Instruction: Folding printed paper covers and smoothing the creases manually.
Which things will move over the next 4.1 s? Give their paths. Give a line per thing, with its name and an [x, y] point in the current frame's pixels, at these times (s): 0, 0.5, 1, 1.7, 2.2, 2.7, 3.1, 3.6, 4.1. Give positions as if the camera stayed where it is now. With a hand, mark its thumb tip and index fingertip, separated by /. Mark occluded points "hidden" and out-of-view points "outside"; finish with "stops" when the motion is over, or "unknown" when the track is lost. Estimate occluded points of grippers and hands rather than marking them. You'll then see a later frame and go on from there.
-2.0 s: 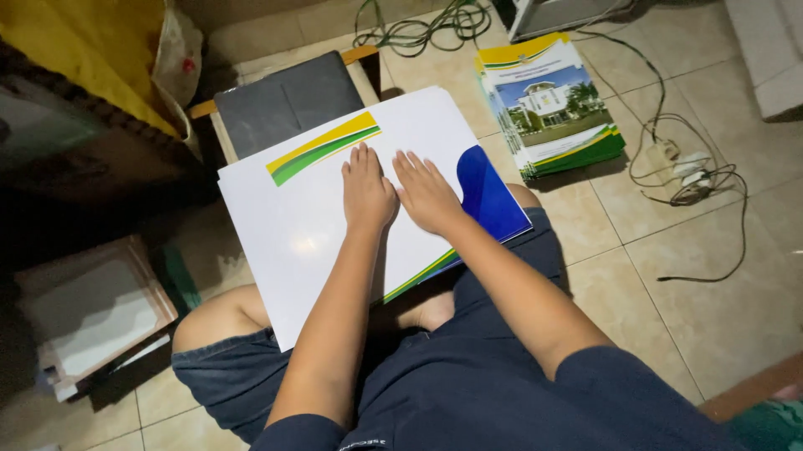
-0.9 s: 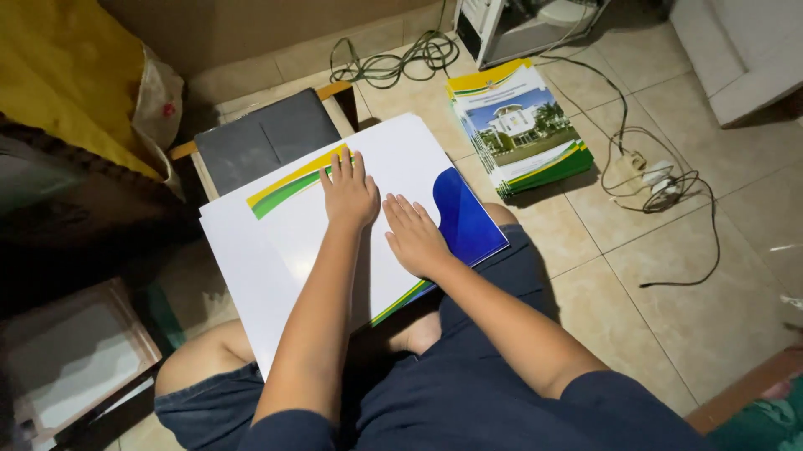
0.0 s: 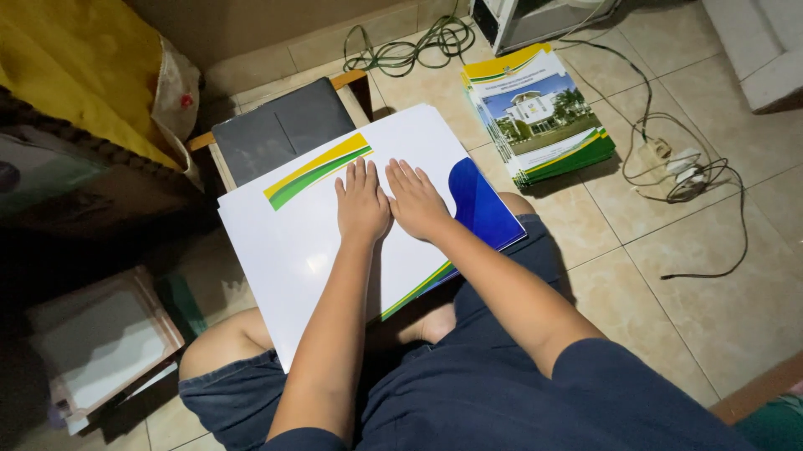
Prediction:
right hand: [389, 199]/[387, 170] [391, 204]/[387, 178] [394, 213]/[390, 188] [389, 198]/[389, 171] [377, 175]/[378, 151] [388, 198]/[389, 171] [377, 177]/[377, 153] [383, 193]/[379, 167] [388, 203]/[385, 177]

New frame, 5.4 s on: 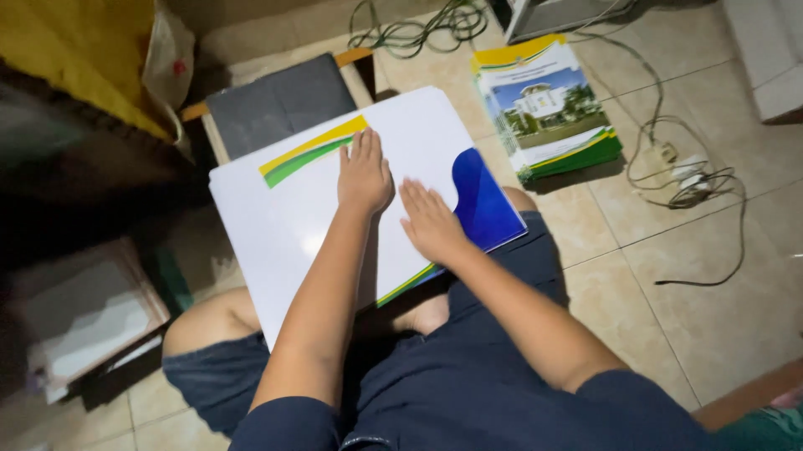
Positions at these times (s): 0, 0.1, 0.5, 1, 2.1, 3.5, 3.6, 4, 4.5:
yellow-green cover with building photo: [345, 218] [348, 217] [352, 218] [348, 220] [350, 218] [345, 219] [348, 216] [349, 221] [356, 162]
left hand: [385, 161]/[376, 136] [381, 175]/[376, 146] [372, 176]/[367, 150] [382, 150]/[375, 125] [404, 189]/[390, 158] [394, 188]/[385, 161] [395, 192]/[386, 165] [377, 222]/[382, 196] [381, 238]/[373, 226]
right hand: [402, 219]/[401, 188] [395, 199]/[392, 169] [368, 149]/[367, 121] [409, 248]/[409, 214] [407, 244]/[408, 209] [417, 283]/[439, 246] [416, 262]/[436, 235] [423, 224]/[423, 222] [420, 259]/[423, 257]

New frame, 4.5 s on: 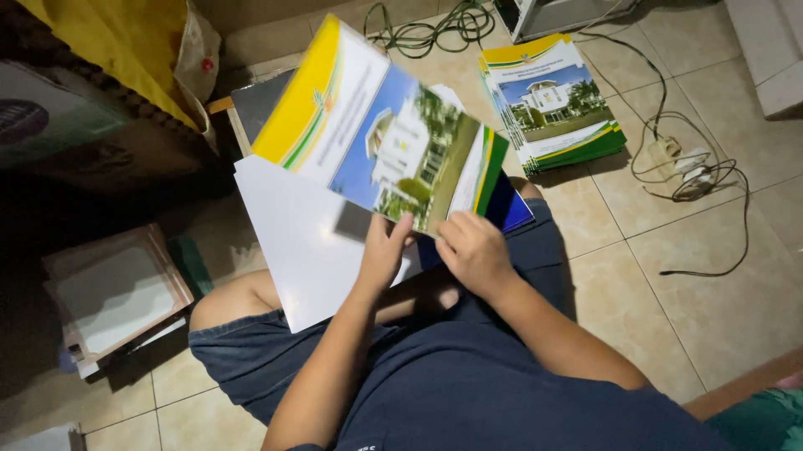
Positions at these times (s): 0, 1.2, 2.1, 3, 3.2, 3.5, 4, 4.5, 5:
yellow-green cover with building photo: [383, 140] [558, 92] [554, 99] stops
blue patterned cover with white inside: [329, 238] [329, 238] [329, 238] [388, 195] [389, 191] [384, 189] [320, 219] [330, 219] [354, 215]
left hand: [399, 220]/[391, 211] [357, 171]/[376, 176] [363, 172]/[379, 178] [368, 177]/[382, 180] [370, 179]/[382, 181] [369, 180]/[378, 180] [255, 217]/[273, 207] [262, 224]/[258, 217] [294, 220]/[260, 199]
right hand: [438, 236]/[442, 234] [570, 139]/[572, 141] [496, 190]/[501, 179] [517, 183]/[523, 165] [499, 195]/[500, 170] [498, 243]/[434, 193] [415, 259]/[404, 238] [406, 250]/[400, 225] [428, 213]/[423, 188]

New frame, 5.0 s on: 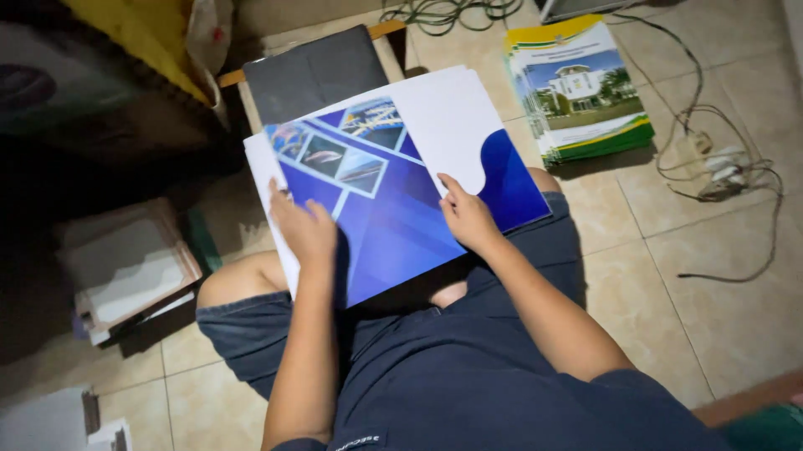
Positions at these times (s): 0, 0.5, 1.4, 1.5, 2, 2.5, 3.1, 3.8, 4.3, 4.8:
blue patterned cover with white inside: [366, 200] [379, 189] [378, 200] stops
left hand: [307, 203]/[273, 180] [431, 204]/[425, 188] [403, 148]/[399, 123] stops
right hand: [443, 203]/[439, 177] [449, 198]/[441, 175] [439, 180]/[419, 158] [440, 184]/[420, 162] [407, 152]/[403, 122] [411, 157]/[404, 128] [412, 164]/[406, 133] [412, 156]/[403, 126] [411, 151]/[404, 121] [407, 146]/[403, 115]

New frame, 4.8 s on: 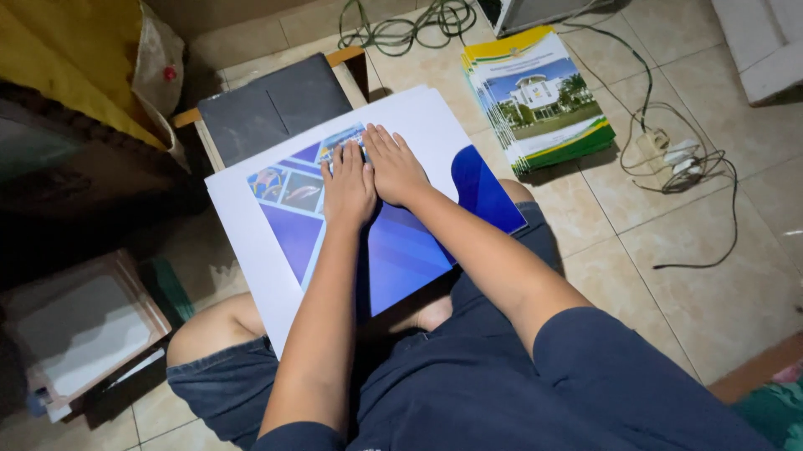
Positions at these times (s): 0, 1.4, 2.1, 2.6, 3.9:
right hand: [371, 166]/[363, 135] [365, 164]/[361, 132] [363, 161]/[359, 130] [372, 169]/[363, 138] [383, 208]/[385, 173]

